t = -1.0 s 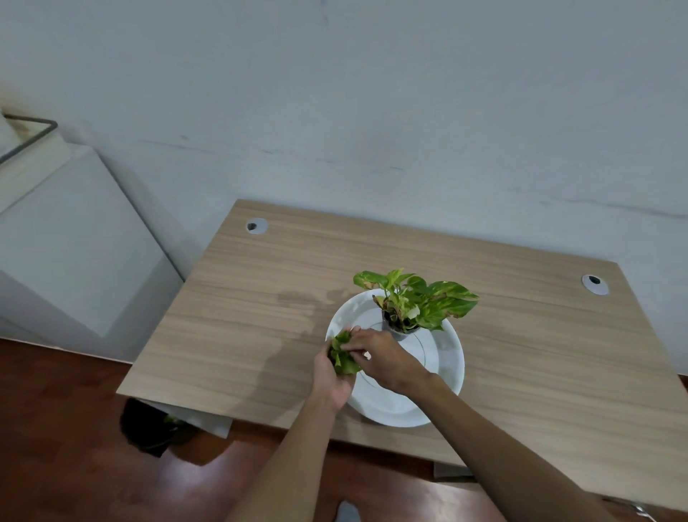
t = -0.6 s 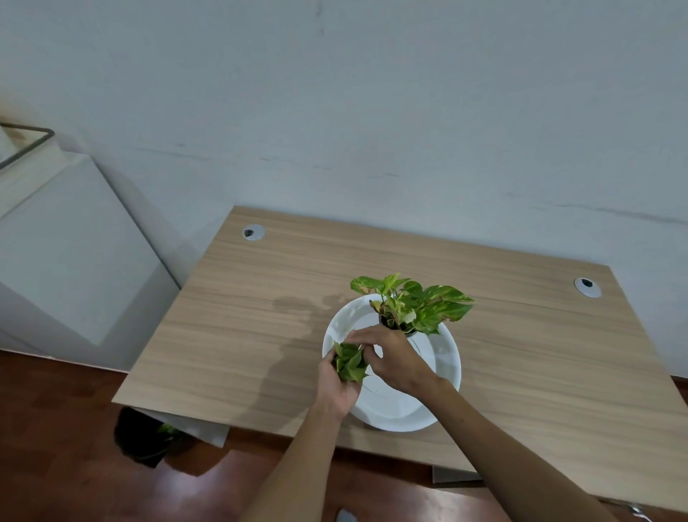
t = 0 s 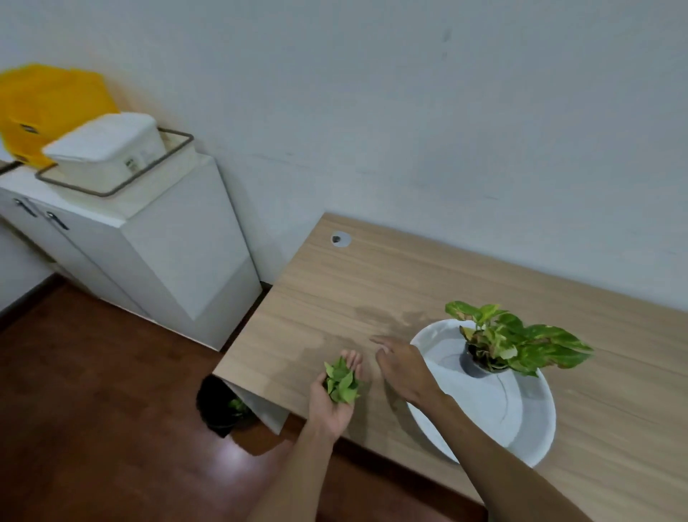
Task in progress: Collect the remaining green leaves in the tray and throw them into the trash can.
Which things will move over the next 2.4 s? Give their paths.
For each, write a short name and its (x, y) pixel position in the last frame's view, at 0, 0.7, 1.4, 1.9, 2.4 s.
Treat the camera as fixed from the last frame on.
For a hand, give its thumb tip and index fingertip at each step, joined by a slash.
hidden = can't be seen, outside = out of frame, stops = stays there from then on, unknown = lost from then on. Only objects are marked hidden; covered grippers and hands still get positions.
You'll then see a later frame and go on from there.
bunch of loose green leaves: (341, 381) (189, 367) (202, 399) (207, 389) (212, 380)
left hand: (334, 369)/(351, 357) (183, 356)/(200, 346) (196, 395)/(208, 384) unknown
right hand: (380, 349)/(369, 342) (240, 341)/(260, 317) (239, 335)/(255, 308) unknown

